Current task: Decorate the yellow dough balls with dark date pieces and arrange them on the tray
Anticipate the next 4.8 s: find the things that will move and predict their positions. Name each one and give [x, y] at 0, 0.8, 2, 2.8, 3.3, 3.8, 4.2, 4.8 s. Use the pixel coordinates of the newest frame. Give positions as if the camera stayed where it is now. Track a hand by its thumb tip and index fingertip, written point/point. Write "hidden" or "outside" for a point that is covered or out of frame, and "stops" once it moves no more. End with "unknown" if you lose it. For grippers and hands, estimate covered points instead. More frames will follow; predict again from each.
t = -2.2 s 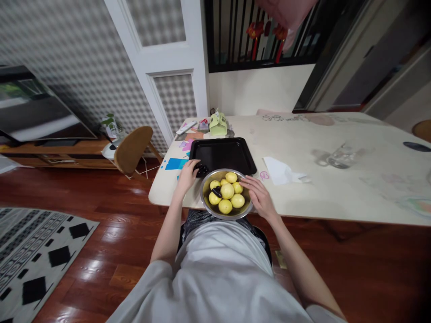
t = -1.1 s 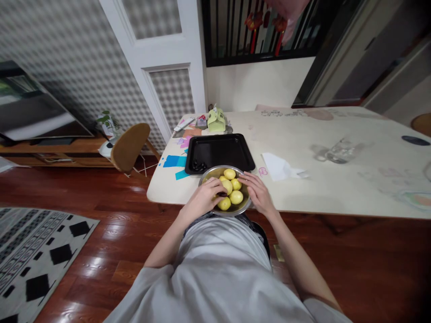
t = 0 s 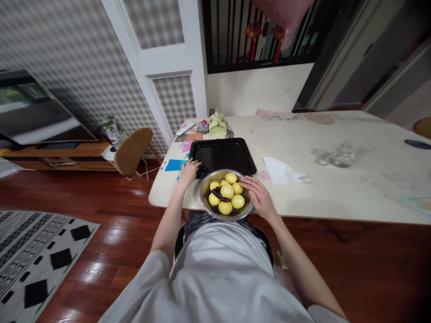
dark oblong date piece: hidden [202, 171] [220, 185] stops
dark oblong date piece: hidden hidden hidden [200, 169] [208, 168] [225, 177] [228, 180] [228, 181]
left hand: [196, 168]/[202, 164] [211, 171]/[211, 168] [203, 169]/[206, 165] [199, 170]/[204, 170] [213, 170]/[214, 167] [227, 180]/[231, 179] [228, 182]/[232, 180] [238, 196]/[238, 194]

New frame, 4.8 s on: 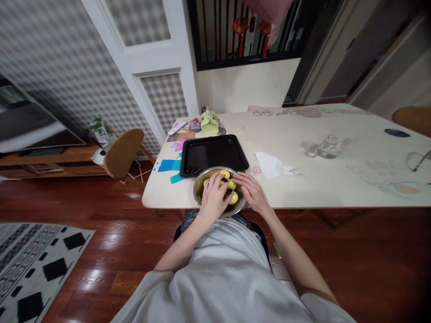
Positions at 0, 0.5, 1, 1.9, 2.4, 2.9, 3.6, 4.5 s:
dark oblong date piece: hidden hidden hidden [192, 167] hidden hidden hidden [229, 186]
left hand: [232, 193]/[232, 190] [212, 178]/[214, 176] [190, 170]/[194, 168] [196, 167]/[199, 163] [223, 184]/[233, 187] [224, 186]/[237, 187] [223, 186]/[235, 187] [222, 187]/[232, 188]
right hand: [241, 187]/[231, 180] [241, 187]/[231, 180] [241, 187]/[231, 181] [241, 187]/[231, 181] [241, 186]/[231, 181] [241, 186]/[232, 181] [242, 187]/[232, 181] [240, 194]/[235, 194]

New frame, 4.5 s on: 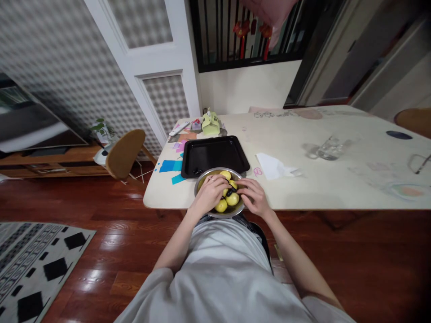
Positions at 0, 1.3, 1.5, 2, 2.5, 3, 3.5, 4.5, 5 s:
dark oblong date piece: hidden hidden hidden hidden [195, 172] [214, 184] stops
left hand: [223, 188]/[232, 189] [208, 177]/[216, 177] [190, 170]/[197, 167] [195, 170]/[200, 169] [200, 172]/[204, 167] [216, 187]/[221, 182] [204, 177]/[209, 177] [199, 170]/[203, 172] [195, 169]/[199, 170]

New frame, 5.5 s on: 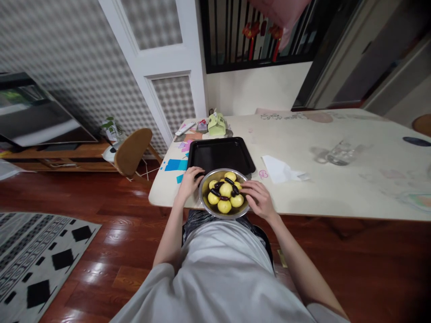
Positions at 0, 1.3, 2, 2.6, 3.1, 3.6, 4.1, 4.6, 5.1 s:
dark oblong date piece: [199, 175] [222, 193] stops
dark oblong date piece: hidden hidden hidden [198, 169] [220, 182] stops
left hand: [203, 176]/[205, 174] [220, 194]/[225, 196] [197, 172]/[202, 168] [200, 171]/[204, 168] [225, 184]/[228, 182] [213, 176]/[218, 176] [206, 177]/[214, 175] [209, 175]/[216, 173] [215, 177]/[219, 177]

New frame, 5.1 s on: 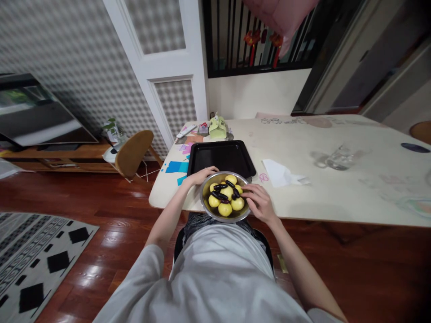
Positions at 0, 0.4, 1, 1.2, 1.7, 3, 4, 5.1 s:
dark oblong date piece: hidden [206, 172] [229, 185] [229, 186] [230, 189] hidden hidden hidden
left hand: [216, 180]/[220, 180] [213, 171]/[213, 174] [237, 185]/[238, 184] [240, 187]/[242, 188] [236, 190]/[237, 188] [238, 206]/[235, 181] [241, 199]/[237, 190] [242, 198]/[238, 193]

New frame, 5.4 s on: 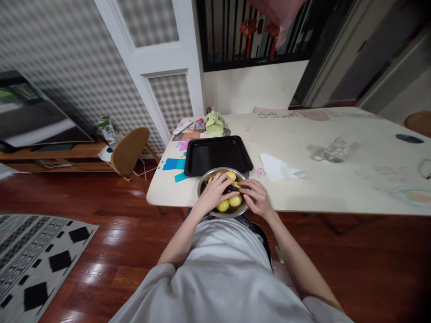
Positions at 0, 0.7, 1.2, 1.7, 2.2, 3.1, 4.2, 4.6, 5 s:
left hand: [238, 192]/[235, 188] [238, 202]/[236, 194] [227, 177]/[225, 174] [206, 164]/[204, 165] [203, 169]/[199, 169] [222, 200]/[220, 198] [211, 187]/[209, 183] [208, 184]/[209, 185] [213, 188]/[212, 187]

